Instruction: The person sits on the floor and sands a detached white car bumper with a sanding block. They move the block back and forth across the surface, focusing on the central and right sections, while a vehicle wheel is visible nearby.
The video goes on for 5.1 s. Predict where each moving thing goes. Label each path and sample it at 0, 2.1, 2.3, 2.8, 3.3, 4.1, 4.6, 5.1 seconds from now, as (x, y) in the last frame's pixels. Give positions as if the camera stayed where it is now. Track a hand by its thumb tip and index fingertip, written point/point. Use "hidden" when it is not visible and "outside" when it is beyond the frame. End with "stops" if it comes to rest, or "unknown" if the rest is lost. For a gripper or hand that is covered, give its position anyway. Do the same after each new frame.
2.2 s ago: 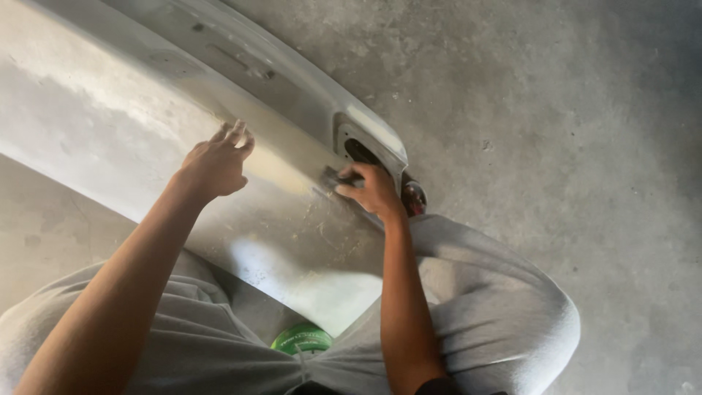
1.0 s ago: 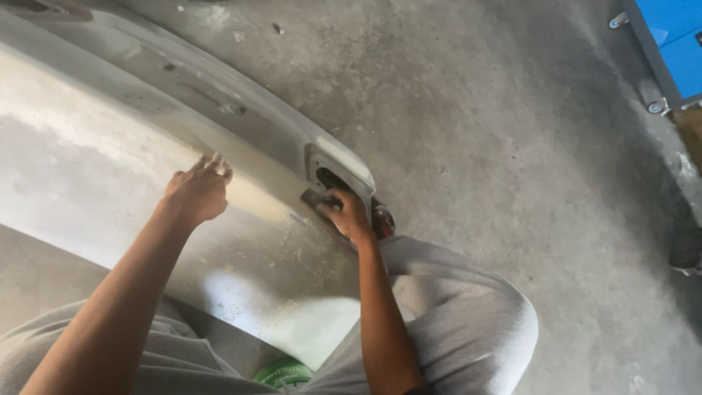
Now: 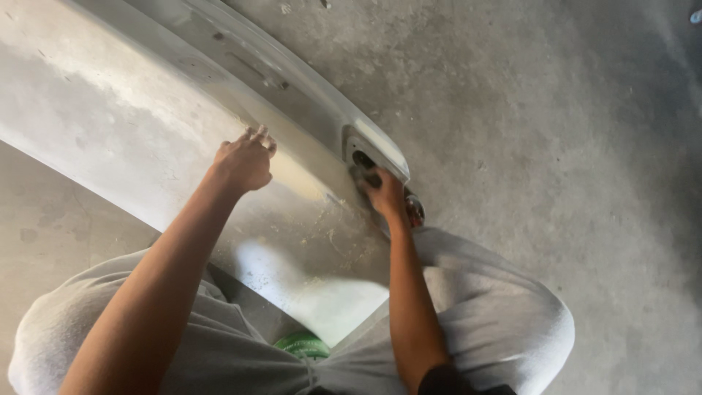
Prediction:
dark gray sanding block: (364, 176) (343, 170) (353, 179) (341, 162) (342, 176) (356, 180) (325, 170) (338, 189)
right hand: (358, 185)/(365, 177) (346, 183)/(349, 172) (343, 177)/(352, 162) (341, 174)/(345, 164) (343, 182)/(352, 169) (341, 181)/(350, 170) (331, 185)/(336, 177) (335, 195)/(343, 184)

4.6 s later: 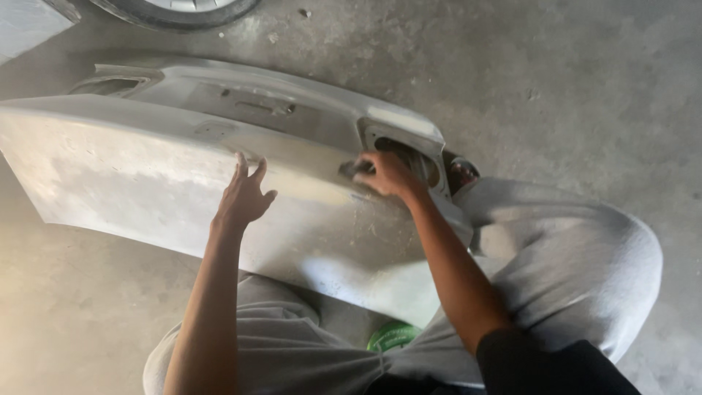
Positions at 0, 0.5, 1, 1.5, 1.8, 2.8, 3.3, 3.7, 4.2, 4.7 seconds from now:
dark gray sanding block: (354, 170) (372, 183) (388, 177) (371, 175) (385, 180) (395, 174) (379, 178) (398, 170) (379, 171) (401, 172)
left hand: (276, 194)/(262, 158) (276, 194)/(263, 158) (278, 192)/(266, 157) (279, 190)/(268, 156) (281, 189)/(271, 155) (285, 189)/(275, 154) (286, 186)/(276, 155) (288, 187)/(278, 154) (290, 184)/(280, 152) (293, 181)/(284, 152)
right hand: (364, 182)/(368, 172) (371, 190)/(376, 177) (377, 191)/(384, 178) (377, 195)/(382, 180) (385, 202)/(390, 183) (389, 183)/(395, 174) (391, 187)/(396, 178) (392, 182)/(397, 171) (392, 178)/(398, 167) (389, 171)/(397, 161)

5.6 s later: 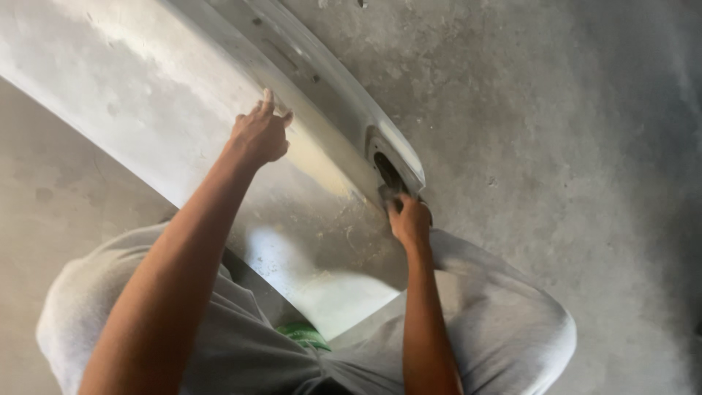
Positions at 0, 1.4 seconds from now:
dark gray sanding block: (391, 199) (361, 176)
right hand: (382, 197)/(388, 190) (366, 187)/(370, 177)

